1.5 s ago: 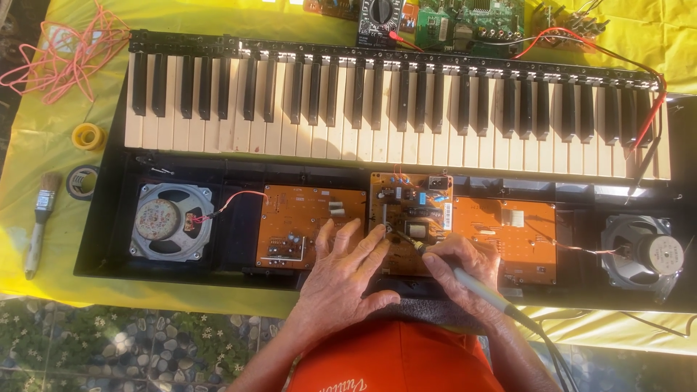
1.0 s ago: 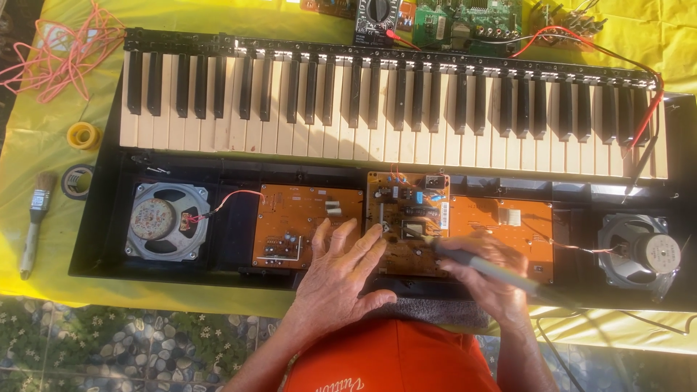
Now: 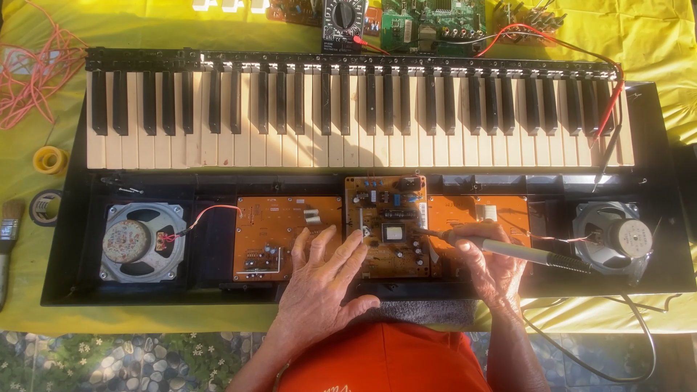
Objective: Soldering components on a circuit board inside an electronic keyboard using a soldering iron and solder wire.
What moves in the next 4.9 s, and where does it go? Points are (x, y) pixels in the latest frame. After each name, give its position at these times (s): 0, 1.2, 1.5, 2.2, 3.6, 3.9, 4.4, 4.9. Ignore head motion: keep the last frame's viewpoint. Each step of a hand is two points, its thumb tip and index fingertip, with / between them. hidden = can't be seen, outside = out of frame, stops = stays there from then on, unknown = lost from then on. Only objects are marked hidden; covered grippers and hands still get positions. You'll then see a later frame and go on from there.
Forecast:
grey soldering iron: (495, 246) (503, 229) (512, 234) (508, 225) (506, 255) (503, 241) (503, 208) (485, 222)
left hand: (378, 303)/(362, 248) (391, 302)/(367, 230) (392, 302)/(367, 232) (390, 304)/(367, 233) (393, 303)/(371, 237) stops
right hand: (459, 238)/(460, 231) (469, 221)/(465, 219) (477, 221)/(472, 219) (479, 214)/(474, 210) (483, 236)/(464, 236) (465, 243)/(469, 226) (457, 208)/(459, 197) (437, 214)/(441, 207)

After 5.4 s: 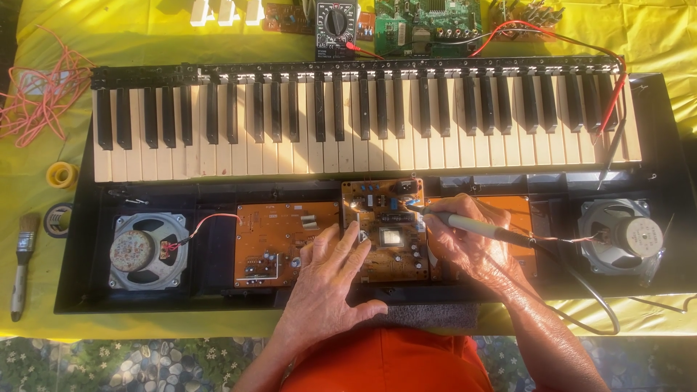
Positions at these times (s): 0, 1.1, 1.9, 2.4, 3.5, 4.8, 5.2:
grey soldering iron: (475, 226) (476, 228) (473, 227) (491, 166) (475, 179) (469, 198) (506, 191)
right hand: (426, 217)/(433, 208) (430, 217)/(439, 207) (429, 213)/(434, 206) (447, 168)/(445, 180) (434, 180)/(438, 187) (436, 193)/(440, 196) (462, 181)/(463, 189)

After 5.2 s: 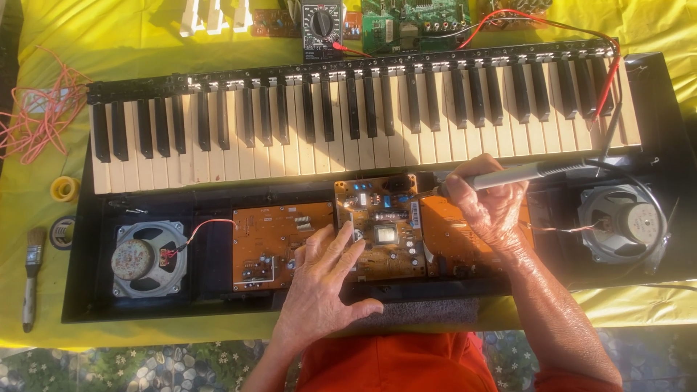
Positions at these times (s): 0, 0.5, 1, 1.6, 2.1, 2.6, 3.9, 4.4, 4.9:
grey soldering iron: (492, 180) (467, 190) (465, 187) (487, 185) (454, 193) (445, 206) (438, 192) stops
right hand: (447, 173)/(450, 181) (432, 183)/(437, 182) (430, 184)/(436, 189) (440, 182)/(440, 184) (403, 196)/(407, 198) (444, 181)/(442, 206) (391, 175)/(403, 189) (393, 173)/(407, 190) (390, 177)/(402, 197)

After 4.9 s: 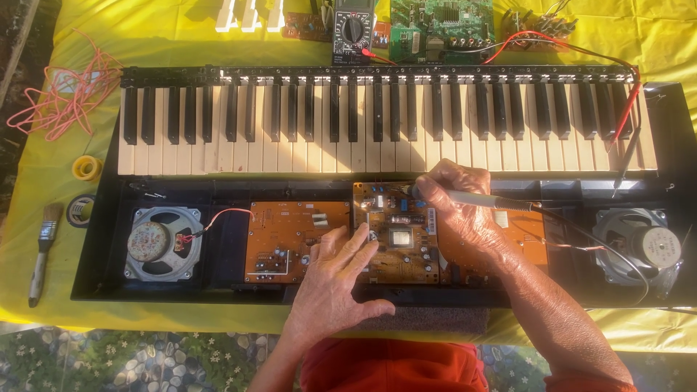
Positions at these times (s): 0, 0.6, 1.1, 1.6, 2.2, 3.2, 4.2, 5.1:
grey soldering iron: (463, 197) (511, 182) (498, 186) (494, 189) (499, 187) (505, 201) (532, 187) (528, 192)
brown circuit board with green underside: (395, 233) (395, 233) (395, 233) (395, 233) (395, 233) (394, 232) (363, 192) (428, 218)
left hand: (394, 309)/(375, 243) (406, 282)/(383, 227) (419, 241)/(382, 210) (421, 236)/(377, 209) (353, 207)/(337, 209) (373, 222)/(361, 233) (317, 180)/(318, 202) (401, 183)/(420, 181)
right hand: (418, 179)/(426, 200) (476, 145)/(463, 165) (466, 152)/(457, 168) (465, 155)/(457, 169) (465, 152)/(459, 167) (474, 162)/(471, 175) (507, 149)/(493, 156) (482, 160)/(476, 152)

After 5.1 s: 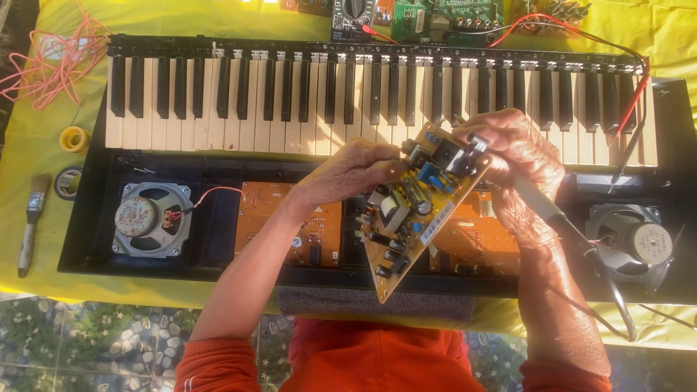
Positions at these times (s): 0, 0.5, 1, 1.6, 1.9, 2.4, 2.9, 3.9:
grey soldering iron: (521, 185) (500, 173) (477, 186) (448, 188) (442, 181) (436, 180) (418, 193) (516, 148)
brown circuit board with green underside: (419, 207) (396, 203) (402, 215) (397, 225) (392, 222) (389, 219) stops
left hand: (393, 170)/(414, 169) (401, 167)/(415, 171) (412, 191)/(426, 203) (405, 191)/(410, 197) (402, 185)/(406, 188) (387, 154)/(382, 176) (372, 158)/(372, 175) (364, 165)/(374, 165)
right hand: (477, 150)/(471, 141) (448, 153)/(445, 154) (419, 178)/(435, 175) (399, 181)/(413, 178) (396, 177)/(407, 175) (391, 174)/(396, 169) (383, 175)/(386, 167) (464, 138)/(458, 139)

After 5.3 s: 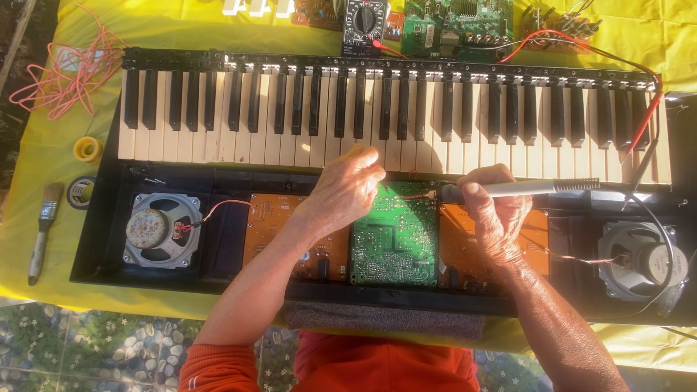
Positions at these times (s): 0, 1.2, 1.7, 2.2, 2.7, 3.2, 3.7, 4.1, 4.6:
grey soldering iron: (501, 189) (490, 206) (489, 204) (474, 215) stops
right hand: (469, 179)/(463, 180) (455, 191)/(454, 188) (451, 195)/(447, 197) (434, 209)/(434, 211) (430, 208)/(429, 208) (429, 210)/(427, 212) (429, 213)/(426, 214) (432, 209)/(429, 209) (439, 205)/(435, 207)

